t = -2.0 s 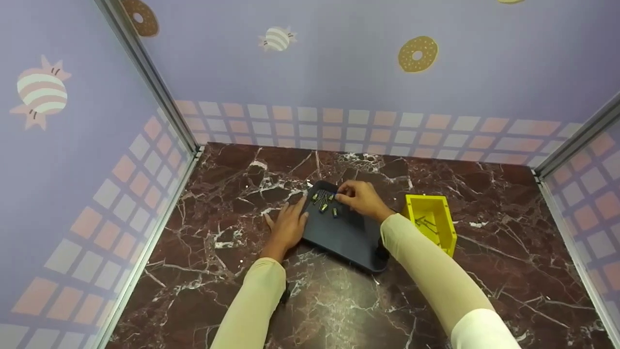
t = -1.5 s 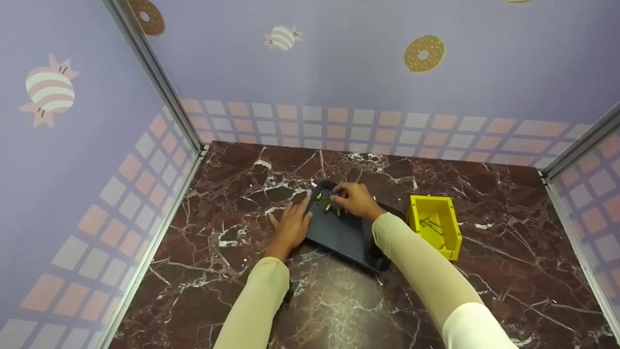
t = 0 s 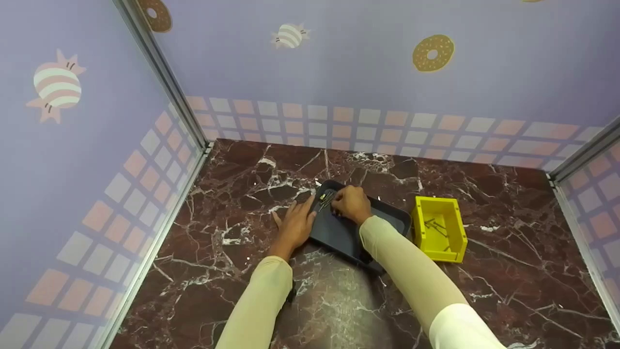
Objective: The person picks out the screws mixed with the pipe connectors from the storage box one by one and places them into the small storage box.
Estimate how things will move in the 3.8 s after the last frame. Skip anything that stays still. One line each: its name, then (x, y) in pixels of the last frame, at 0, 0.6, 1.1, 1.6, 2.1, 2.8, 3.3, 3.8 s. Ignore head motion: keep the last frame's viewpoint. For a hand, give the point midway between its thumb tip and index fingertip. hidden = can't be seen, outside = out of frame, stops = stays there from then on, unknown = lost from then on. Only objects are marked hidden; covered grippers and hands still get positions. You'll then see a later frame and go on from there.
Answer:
small dark metal screw: hidden (334, 201) (351, 186) (374, 180) (403, 184) (433, 197) stops
right hand: (330, 200) (334, 194) (349, 183) (372, 177) (400, 184) (430, 193) stops

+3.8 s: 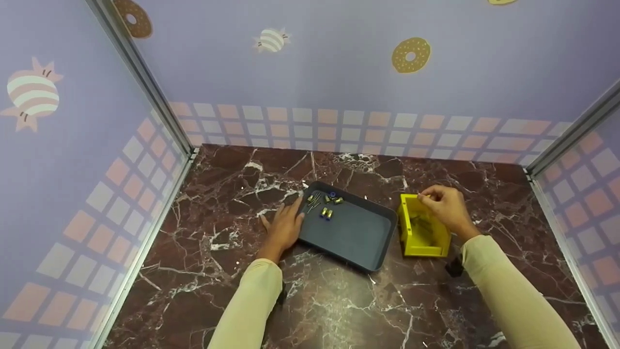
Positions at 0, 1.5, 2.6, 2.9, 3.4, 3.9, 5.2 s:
right hand: (416, 193) (392, 192) (351, 190) (340, 190) (324, 191) (315, 193) (313, 204)

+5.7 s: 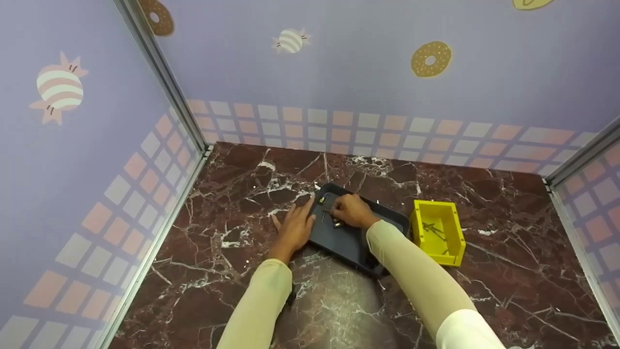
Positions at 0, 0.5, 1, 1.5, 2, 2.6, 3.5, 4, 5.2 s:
small dark metal screw: (330, 211) (333, 206) (348, 196) (378, 188) (411, 191) (435, 201) hidden hidden hidden
right hand: (329, 209) (330, 202) (348, 194) (376, 187) (410, 190) (435, 199) (435, 199) (419, 197) (353, 195)

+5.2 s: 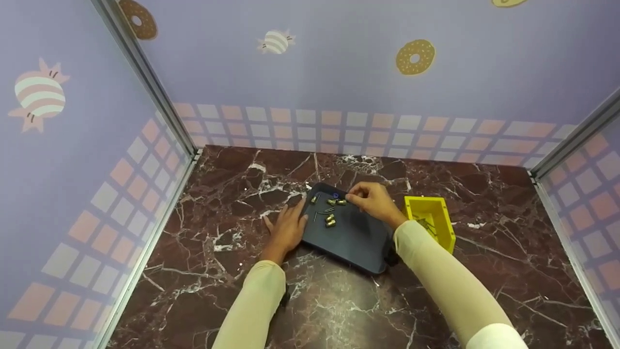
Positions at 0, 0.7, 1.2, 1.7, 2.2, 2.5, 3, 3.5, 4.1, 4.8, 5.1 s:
small dark metal screw: (329, 210) (329, 210) (329, 210) (329, 210) (329, 210) (330, 212) (328, 212) (334, 204) (362, 189) (408, 187) (416, 190)
right hand: (343, 194) (330, 201) (326, 205) (325, 206) (327, 209) (328, 210) (329, 210) (333, 202) (362, 188) (405, 186) (416, 189)

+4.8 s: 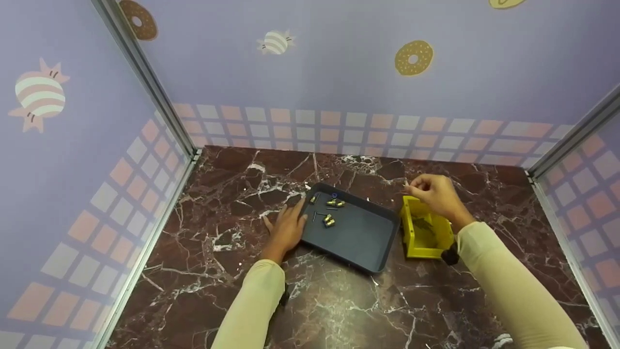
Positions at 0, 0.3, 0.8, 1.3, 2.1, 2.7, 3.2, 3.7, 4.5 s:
small dark metal screw: (407, 186) (414, 189) (422, 198) hidden hidden hidden hidden hidden hidden
right hand: (404, 186) (414, 189) (422, 196) (423, 198) (416, 197) (380, 197) (354, 199) (338, 200) (330, 206)

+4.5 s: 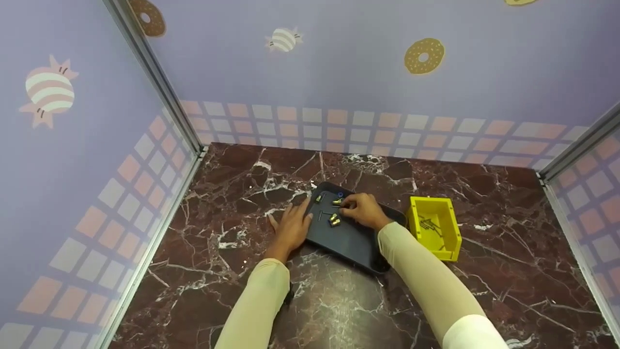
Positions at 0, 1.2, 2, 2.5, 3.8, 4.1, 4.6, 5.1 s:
small dark metal screw: (339, 207) (343, 208) (362, 198) (392, 196) (435, 199) (435, 199) hidden hidden
right hand: (336, 205) (340, 205) (361, 196) (390, 194) (435, 197) stops

